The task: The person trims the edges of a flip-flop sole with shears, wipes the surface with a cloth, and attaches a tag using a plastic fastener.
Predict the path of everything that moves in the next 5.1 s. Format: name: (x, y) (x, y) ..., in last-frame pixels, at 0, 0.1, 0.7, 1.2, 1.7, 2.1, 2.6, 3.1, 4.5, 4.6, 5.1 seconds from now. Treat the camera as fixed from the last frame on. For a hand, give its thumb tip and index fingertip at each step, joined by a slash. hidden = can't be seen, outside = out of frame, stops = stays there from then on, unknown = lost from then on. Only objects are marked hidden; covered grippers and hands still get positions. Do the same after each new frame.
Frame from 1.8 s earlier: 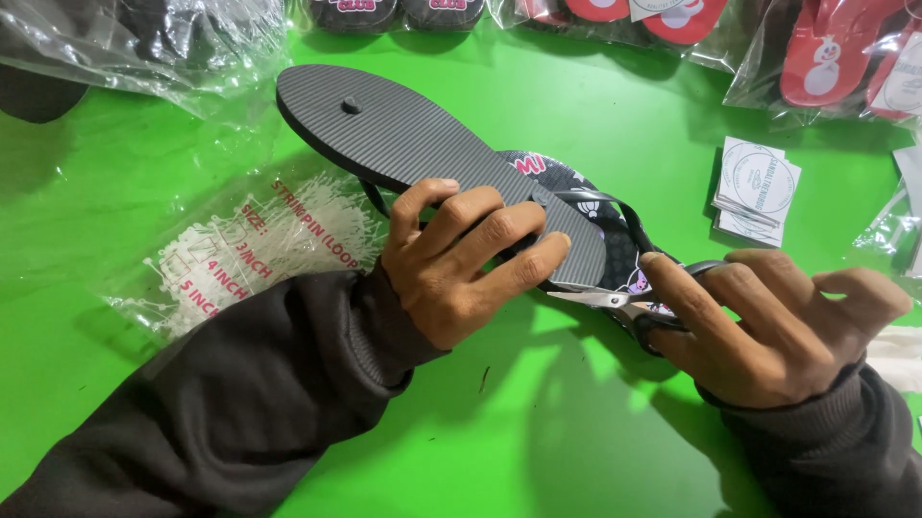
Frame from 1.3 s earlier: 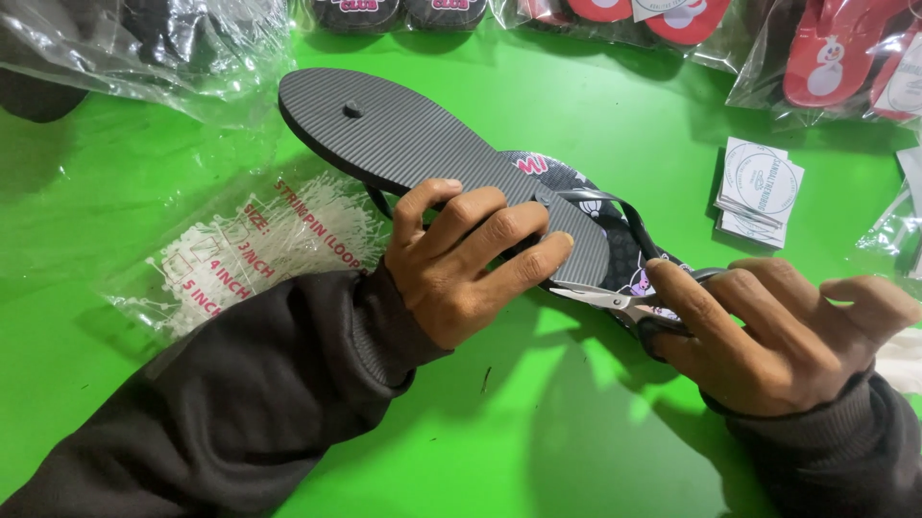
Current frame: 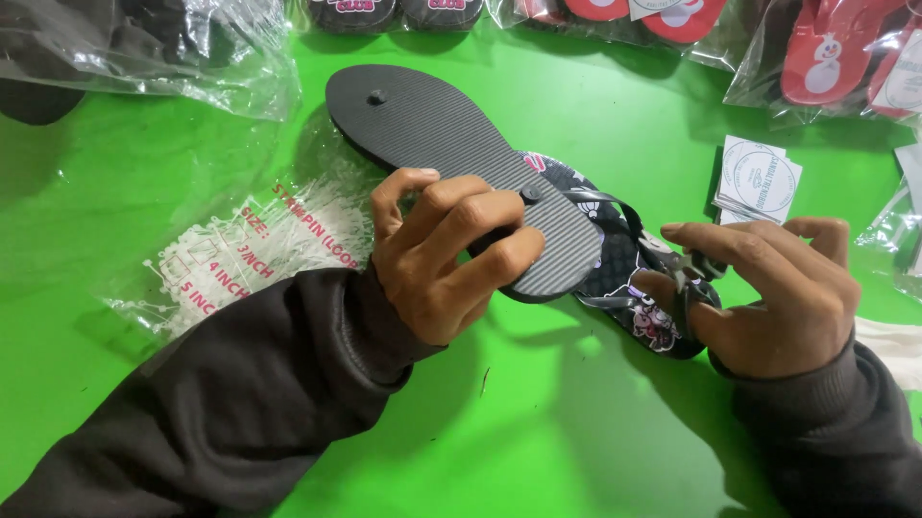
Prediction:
black printed flip-flop: (464, 176) (480, 173) (550, 179) (584, 186) (585, 190) (586, 189) (585, 191) (570, 179) (546, 170) stops
black-handled scissors: (677, 276) (676, 275) (633, 311) (623, 318) (625, 317) (619, 320) (620, 319) (623, 318) (621, 308) stops
left hand: (483, 218)/(532, 247) (484, 221)/(527, 252) (515, 254)/(533, 273) (515, 251)/(537, 277) (495, 244)/(538, 274) (517, 249)/(543, 278) (511, 247)/(542, 276) (523, 247)/(543, 270) (521, 236)/(541, 257) stops
right hand: (635, 277)/(672, 239) (633, 275)/(672, 245) (638, 279)/(644, 256) (606, 286)/(626, 272) (603, 281)/(630, 277) (595, 285)/(624, 278) (597, 281)/(627, 286) (603, 291)/(634, 281) (609, 293)/(625, 259) (611, 299)/(626, 265) (612, 282)/(624, 265)

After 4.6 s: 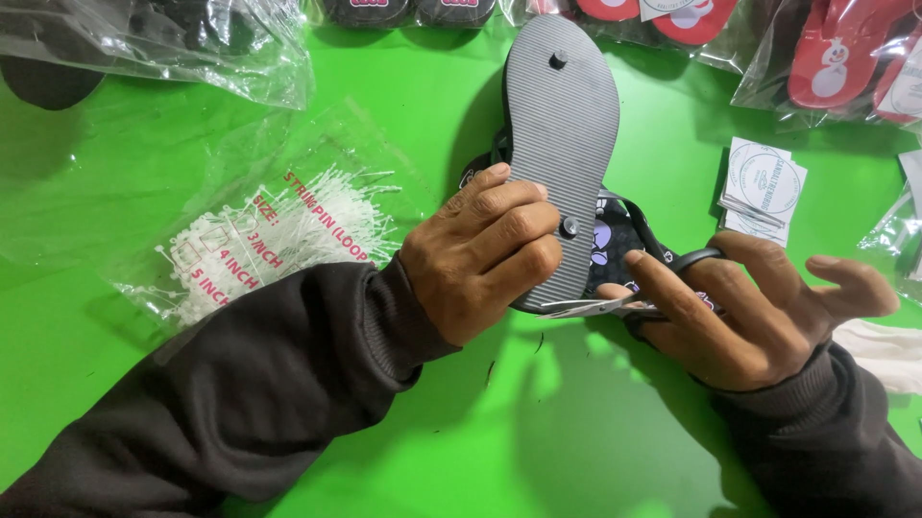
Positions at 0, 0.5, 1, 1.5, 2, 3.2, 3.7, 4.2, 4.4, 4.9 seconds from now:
black printed flip-flop: (559, 165) (559, 166) (557, 164) (573, 163) (614, 221) (615, 238) stops
black-handled scissors: (628, 305) (628, 305) (621, 307) (652, 288) (650, 290) (630, 309) (619, 315) stops
left hand: (536, 233)/(551, 253) (536, 229)/(551, 252) (541, 227)/(552, 253) (518, 240)/(541, 261) (524, 245)/(525, 254) (531, 251)/(526, 263) (519, 260)/(528, 267) (516, 260)/(528, 268) (520, 259)/(529, 267) (509, 255)/(527, 267)
right hand: (619, 295)/(635, 262) (621, 279)/(633, 262) (627, 303)/(623, 265) (667, 263)/(665, 242) (697, 280)/(663, 236) (640, 288)/(629, 260) (644, 299)/(620, 264) (653, 307)/(611, 267) (632, 311)/(611, 273) (645, 326)/(613, 268)

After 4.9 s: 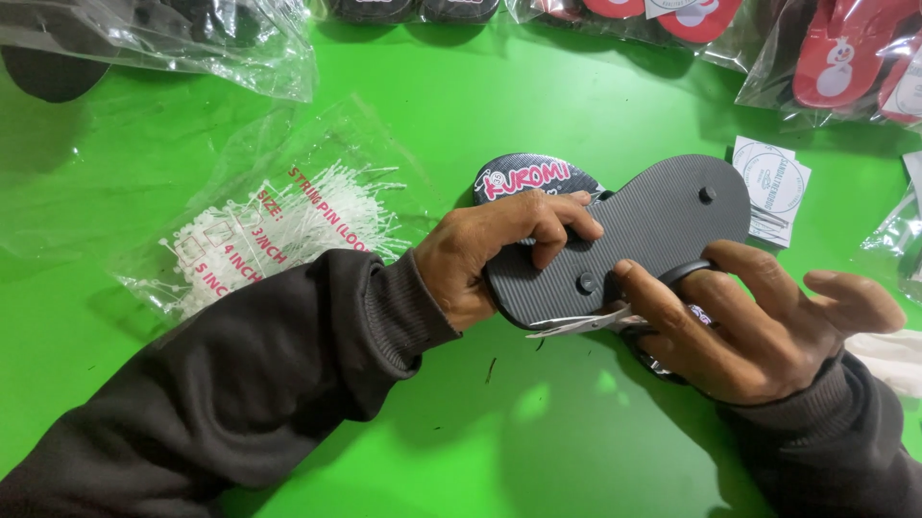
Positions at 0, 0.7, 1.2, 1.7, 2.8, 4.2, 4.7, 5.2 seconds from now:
black printed flip-flop: (618, 242) (619, 240) (619, 234) (614, 216) (610, 209) (579, 203) stops
black-handled scissors: (617, 317) (617, 319) (618, 324) (621, 321) (630, 314) (709, 295) (706, 289) (697, 292)
left hand: (513, 256)/(531, 268) (518, 258)/(533, 266) (519, 257)/(535, 269) (540, 259)/(540, 259) (529, 247)/(536, 253) (498, 204)/(474, 128) (493, 201)/(471, 124) (499, 207)/(475, 130)
right hand: (649, 329)/(617, 269) (650, 335)/(619, 279) (658, 330)/(620, 276) (632, 313)/(623, 282) (623, 289)/(640, 273) (693, 294)/(740, 247) (728, 278)/(733, 245) (743, 282)/(717, 246)

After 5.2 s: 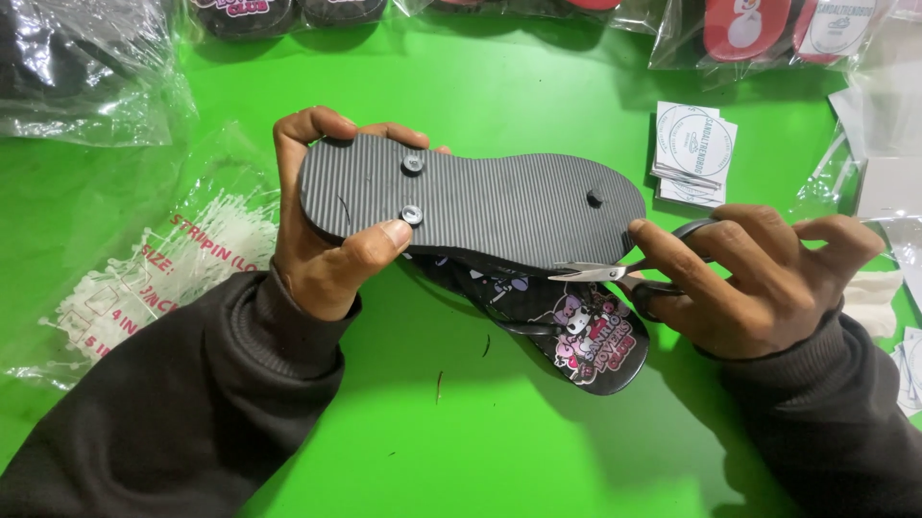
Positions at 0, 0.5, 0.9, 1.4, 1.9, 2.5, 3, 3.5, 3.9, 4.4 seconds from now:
black printed flip-flop: (474, 206) (474, 208) (472, 206) (477, 199) (509, 214) (502, 215) (509, 220) (501, 210) (507, 210) (494, 211)
black printed flip-flop: (521, 298) (521, 298) (521, 298) (521, 298) (491, 337) stops
black-handled scissors: (625, 273) (623, 272) (695, 261) (675, 251) (760, 234) (743, 235) (734, 228) (734, 220) (739, 214) (740, 234)
left hand: (391, 224)/(346, 146) (397, 226)/(348, 144) (395, 219)/(346, 146) (397, 206)/(345, 144) (394, 192)/(375, 187) (390, 180)/(374, 160) (381, 171)/(361, 119) (380, 174)/(362, 117) (366, 178)/(358, 114) (386, 183)/(324, 105)
right hand: (668, 256)/(638, 223) (675, 257)/(639, 227) (654, 244)/(684, 225) (629, 256)/(671, 211) (690, 262)/(698, 227) (679, 267)/(684, 236) (670, 253)/(674, 224) (667, 253)/(672, 204) (669, 248)/(675, 207) (667, 279)/(674, 212)

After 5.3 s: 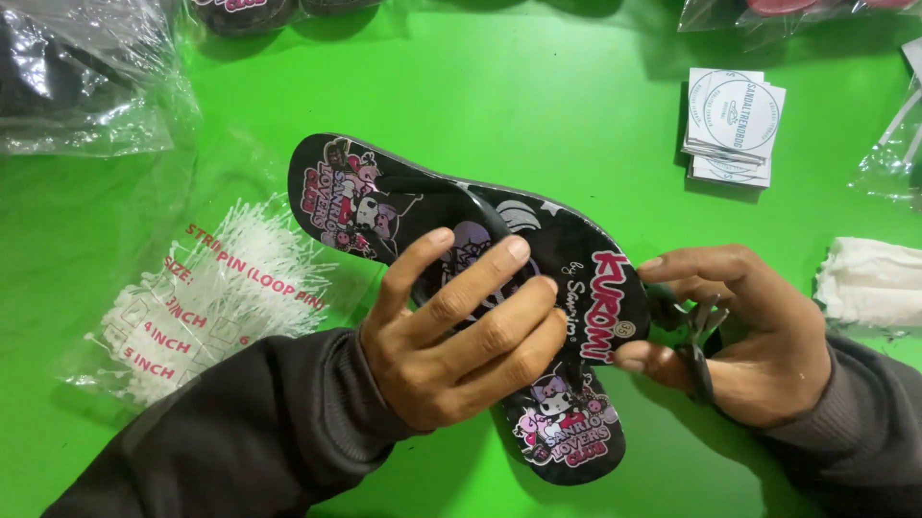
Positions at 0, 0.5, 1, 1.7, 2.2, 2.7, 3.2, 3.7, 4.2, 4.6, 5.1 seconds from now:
black printed flip-flop: (468, 242) (458, 248) (446, 225) (494, 210) (515, 228) (518, 208) (530, 204) (537, 200) (520, 203) (573, 246) (586, 248)
black-handled scissors: (694, 334) (691, 309) (674, 296) (668, 320) (653, 328) (621, 324) (677, 305) (733, 306) (714, 297) (667, 326) (649, 321)
left hand: (545, 332)/(561, 322) (528, 350)/(548, 332) (526, 369)/(546, 339) (527, 350)/(549, 320) (543, 422)/(546, 335) (479, 352)/(546, 318) (523, 384)/(536, 289) (556, 390)/(492, 244) (516, 384)/(501, 282) (507, 395)/(548, 342) (491, 393)/(539, 262)
right hand: (627, 360)/(654, 276) (626, 347)/(651, 278) (656, 304)/(688, 250) (750, 339)/(663, 281) (712, 292)/(629, 281) (656, 353)/(623, 286) (714, 344)/(710, 278) (760, 370)/(786, 269) (751, 351)/(749, 258) (737, 372)/(688, 305) (691, 355)/(663, 297)

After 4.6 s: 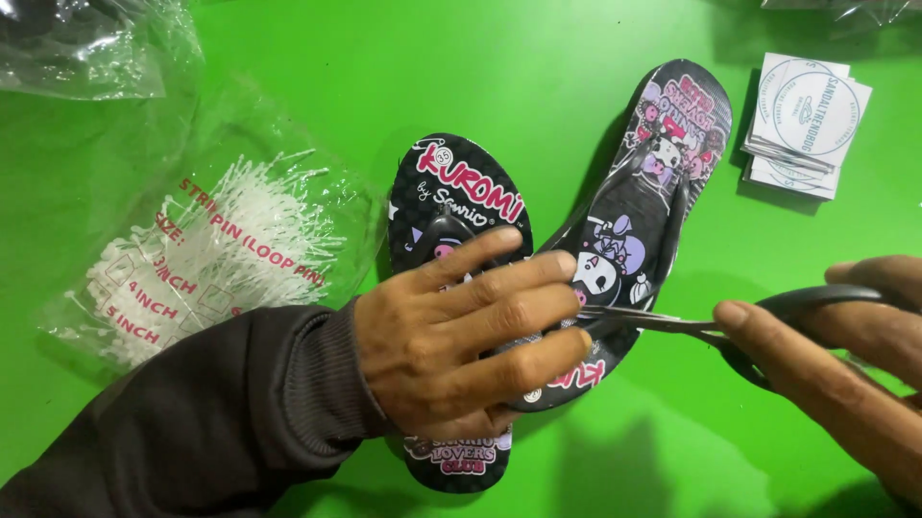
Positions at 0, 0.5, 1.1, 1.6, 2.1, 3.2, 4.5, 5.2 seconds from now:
black printed flip-flop: (622, 237) (637, 241) (629, 187) (573, 278) (549, 286) (558, 343) (573, 359) (591, 352)
black-handled scissors: (703, 329) (683, 322) (872, 244) (649, 294) (632, 323) hidden (649, 328) (688, 301)
left hand: (529, 392)/(581, 341) (510, 387)/(580, 252) (500, 309)/(507, 205) (473, 265)/(478, 191) (482, 275)/(479, 196) (512, 352)/(501, 228) (506, 320)/(522, 215) (506, 328)/(532, 235)
right hand: (771, 386)/(734, 312) (723, 363)/(705, 299) (898, 288)/(854, 281) (694, 333)/(696, 271) (675, 338)/(673, 297) unknown

